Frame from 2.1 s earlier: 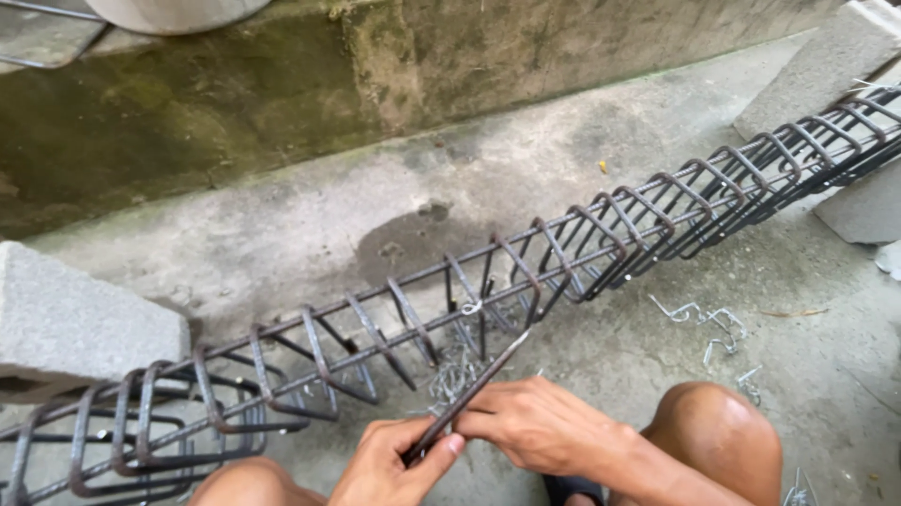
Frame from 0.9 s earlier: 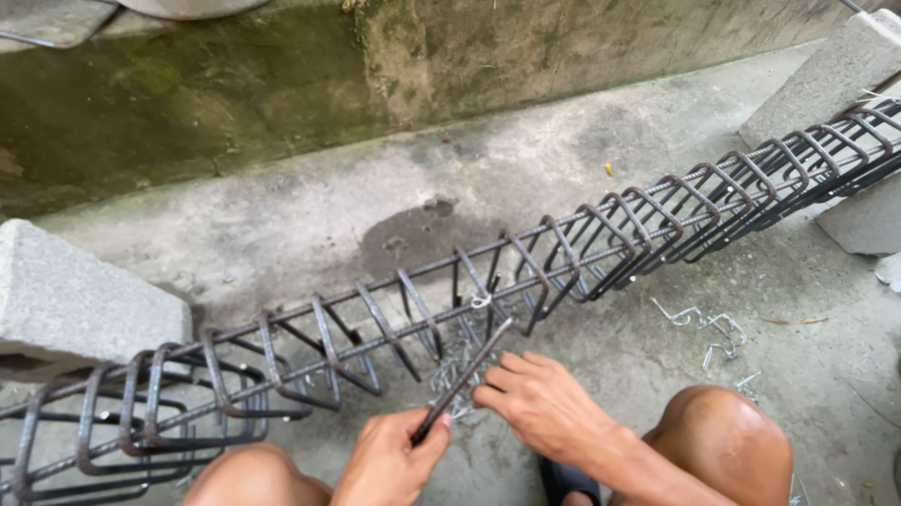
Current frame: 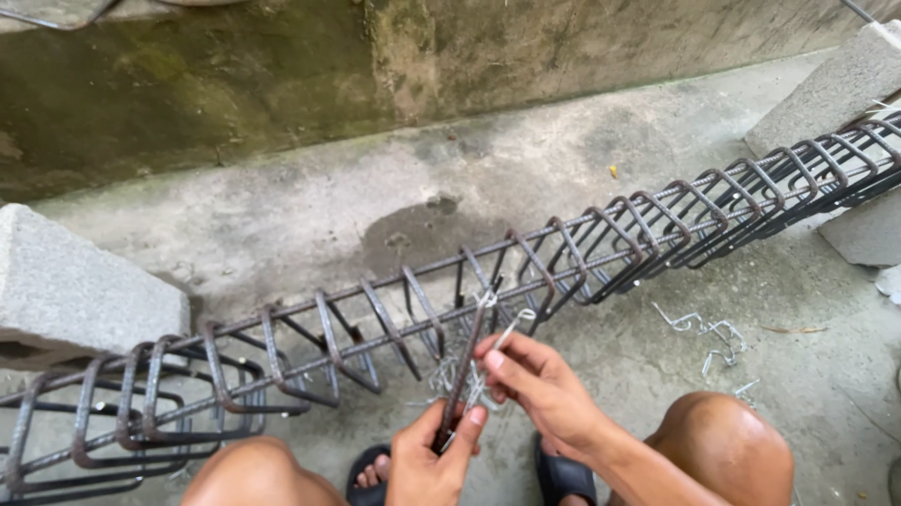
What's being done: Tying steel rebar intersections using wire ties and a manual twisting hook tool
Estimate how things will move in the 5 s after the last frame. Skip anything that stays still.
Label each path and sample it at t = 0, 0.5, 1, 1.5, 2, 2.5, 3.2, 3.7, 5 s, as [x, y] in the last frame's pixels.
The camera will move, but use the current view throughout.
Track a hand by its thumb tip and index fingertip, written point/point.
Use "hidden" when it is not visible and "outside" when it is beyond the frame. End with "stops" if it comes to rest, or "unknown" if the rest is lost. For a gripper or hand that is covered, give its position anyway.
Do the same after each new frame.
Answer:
steel twisting hook tool: [459, 382] [433, 379] [448, 387] [457, 400] [446, 375] [462, 385] [442, 371] [424, 359] [425, 253]
folded silver wire tie: [504, 337] [486, 388] [468, 411] [458, 429] [447, 408] [450, 408] [444, 394] [441, 383] [555, 291]
left hand: [476, 420]/[476, 423] [477, 437]/[457, 381] [466, 429]/[462, 414] [466, 437]/[459, 427] [460, 425]/[462, 432] [466, 425]/[473, 437] [458, 411]/[459, 413] [447, 402]/[448, 395] [403, 293]/[399, 273]
right hand: [492, 363]/[478, 357] [508, 348]/[505, 330] [491, 358]/[476, 356] [476, 379]/[459, 381] [464, 432]/[463, 446] [479, 443]/[469, 450] [474, 404]/[458, 355] [468, 407]/[454, 383] [560, 301]/[533, 294]

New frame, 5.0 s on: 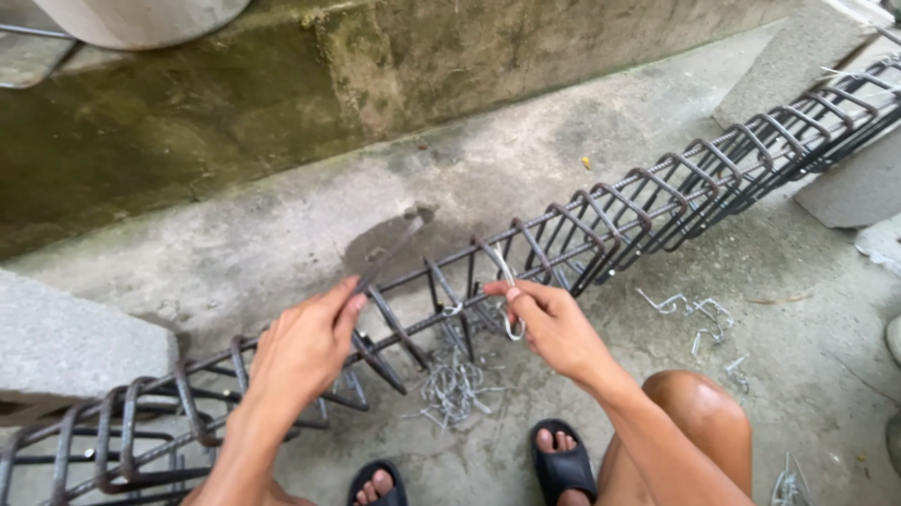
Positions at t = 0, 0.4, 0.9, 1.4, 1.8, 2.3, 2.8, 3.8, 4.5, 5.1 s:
steel twisting hook tool: [377, 267] [353, 287] [353, 278] [354, 280] [356, 279] [359, 280] [356, 282] [367, 288] [327, 270] [336, 278]
folded silver wire tie: [508, 288] [483, 282] [447, 249] [445, 245] [442, 260] [448, 269] [440, 254] [446, 215] [447, 242] [454, 237]
left hand: [357, 310]/[356, 290] [346, 330]/[341, 303] [347, 318]/[341, 297] [348, 317]/[343, 296] [349, 319]/[343, 299] [351, 320]/[346, 303] [349, 321]/[344, 305] [343, 322]/[350, 317] [309, 311]/[332, 309] [322, 313]/[339, 307]
right hand: [514, 297]/[489, 293] [487, 289]/[471, 286] [452, 250]/[455, 248] [452, 247]/[456, 243] [441, 252]/[455, 260] [445, 261]/[464, 267] [445, 242]/[458, 258] [447, 209]/[449, 213] [447, 242]/[453, 250] [447, 243]/[458, 246]

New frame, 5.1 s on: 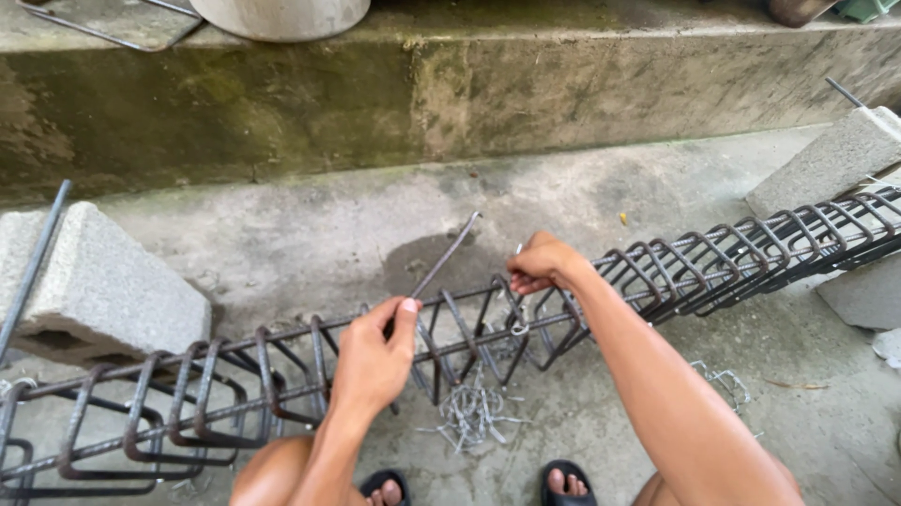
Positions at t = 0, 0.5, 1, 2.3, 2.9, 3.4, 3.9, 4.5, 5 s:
steel twisting hook tool: [425, 280] [447, 301] [451, 305] [439, 315] [442, 316] [447, 329] [461, 353] [509, 371] [495, 287]
folded silver wire tie: [514, 264] [505, 268] [505, 272] [504, 281] [499, 280] [503, 268] stops
left hand: [410, 310]/[419, 307] [425, 319]/[429, 314] [428, 316]/[428, 308] [409, 345]/[408, 331] [414, 350]/[412, 338] [421, 373]/[420, 354] [441, 410]/[437, 383] [500, 473]/[529, 338] [514, 335]/[508, 292]
right hand: [507, 269]/[515, 274] [508, 266]/[507, 257] [512, 273]/[510, 266] [508, 287]/[506, 277] [503, 277]/[497, 265] [507, 267]/[499, 267] [506, 270]/[495, 270] [503, 271]/[493, 282] [503, 271]/[493, 279]

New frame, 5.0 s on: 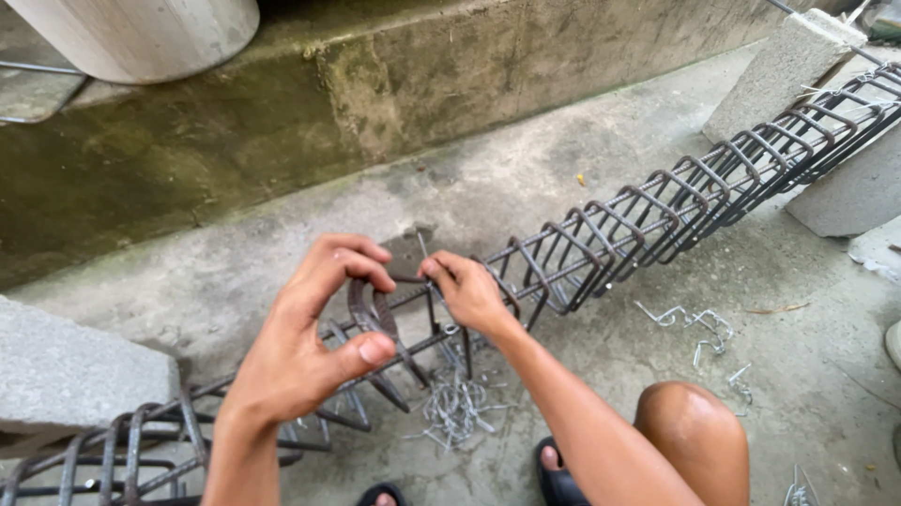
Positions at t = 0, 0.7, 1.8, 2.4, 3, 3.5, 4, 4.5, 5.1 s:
steel twisting hook tool: [369, 298] [323, 298] [422, 243] [492, 248] [543, 224] [525, 185] [454, 167] [445, 167] [419, 155]
left hand: [393, 344]/[389, 298] [296, 260]/[315, 242] [476, 240]/[489, 239] [488, 270]/[527, 249] [581, 258]/[561, 225] [565, 199]/[525, 175] [465, 109]/[420, 116] [459, 89]/[404, 106] [408, 67]/[373, 62]
right hand: [431, 267]/[425, 277] [441, 294]/[421, 268] [430, 295]/[437, 286] [429, 294]/[439, 263] [436, 295]/[442, 273] [439, 291]/[443, 277] [433, 291]/[424, 262] [434, 293]/[422, 256] [435, 293]/[423, 244]

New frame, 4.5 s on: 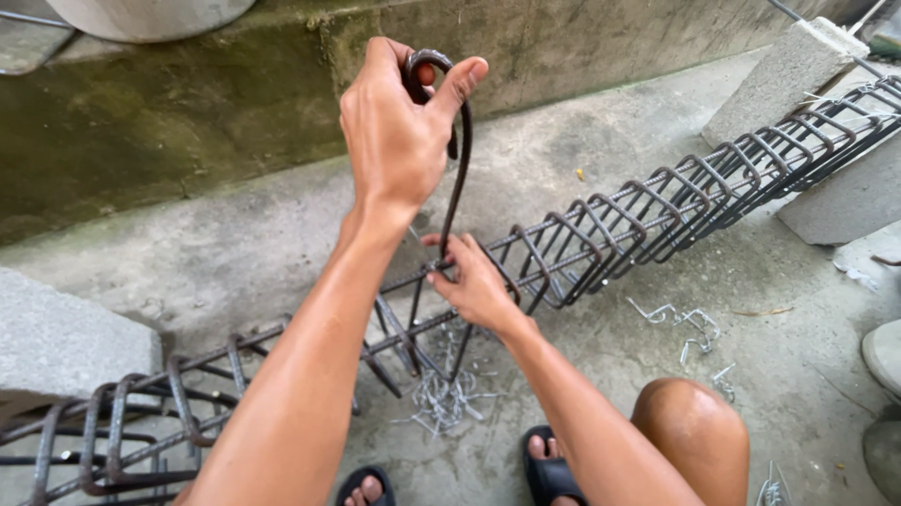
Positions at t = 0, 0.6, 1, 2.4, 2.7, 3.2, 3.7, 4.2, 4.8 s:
steel twisting hook tool: [465, 148] [435, 134] [428, 143] [424, 148] [425, 145] [404, 146] [376, 167] [373, 156] [364, 145]
folded silver wire tie: [434, 261] [434, 258] [417, 244] [404, 259] hidden hidden hidden [438, 254] [428, 259]
left hand: [487, 64]/[426, 78] [430, 37]/[392, 30] [428, 44]/[434, 42] [417, 49]/[425, 54] [416, 48]/[423, 53] [384, 62]/[394, 81] [331, 109]/[353, 127] [304, 72]/[313, 93] [286, 70]/[293, 101]
right hand: [437, 280]/[426, 241] [437, 279]/[427, 229] [424, 244]/[425, 263] [399, 256]/[439, 251] [416, 267]/[437, 252] [411, 254]/[427, 255] [415, 254]/[428, 250] [428, 261]/[431, 245] [438, 256]/[432, 241]

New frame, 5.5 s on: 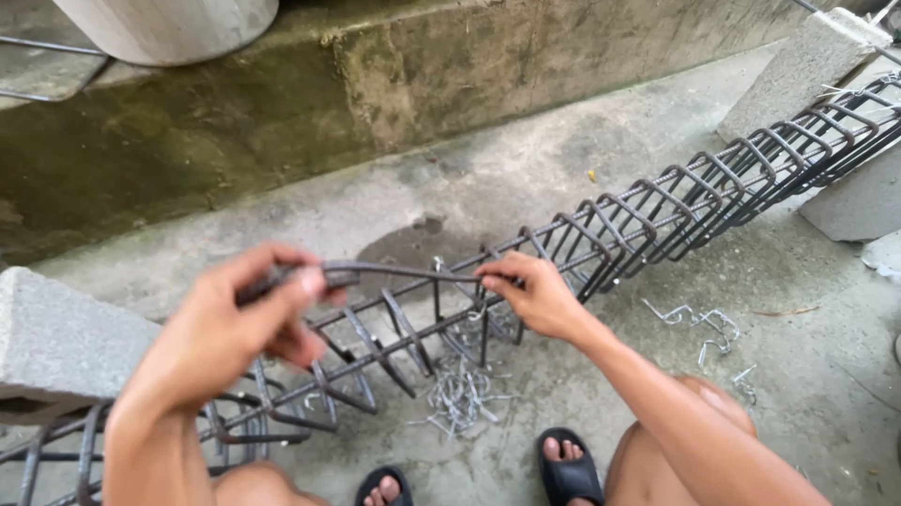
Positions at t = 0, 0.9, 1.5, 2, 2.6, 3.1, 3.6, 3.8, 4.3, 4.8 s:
steel twisting hook tool: [359, 268] [426, 369] [386, 349] [361, 342] [355, 357] [400, 346] [417, 349] [414, 350] [326, 324] [310, 328]
left hand: [311, 286]/[326, 276] [417, 405]/[409, 377] [389, 412]/[381, 390] [366, 399]/[378, 386] [384, 414]/[389, 400] [423, 412]/[417, 395] [442, 412]/[432, 401] [447, 414]/[434, 401] [355, 392]/[350, 371] [327, 383]/[328, 378]
right hand: [491, 283]/[480, 273] [489, 336]/[492, 343] [460, 367]/[472, 361] [427, 368]/[425, 362] [429, 368]/[425, 362] [434, 369]/[427, 360] [437, 367]/[435, 361] [439, 366]/[433, 357] [462, 380]/[465, 376] [504, 400]/[517, 398]

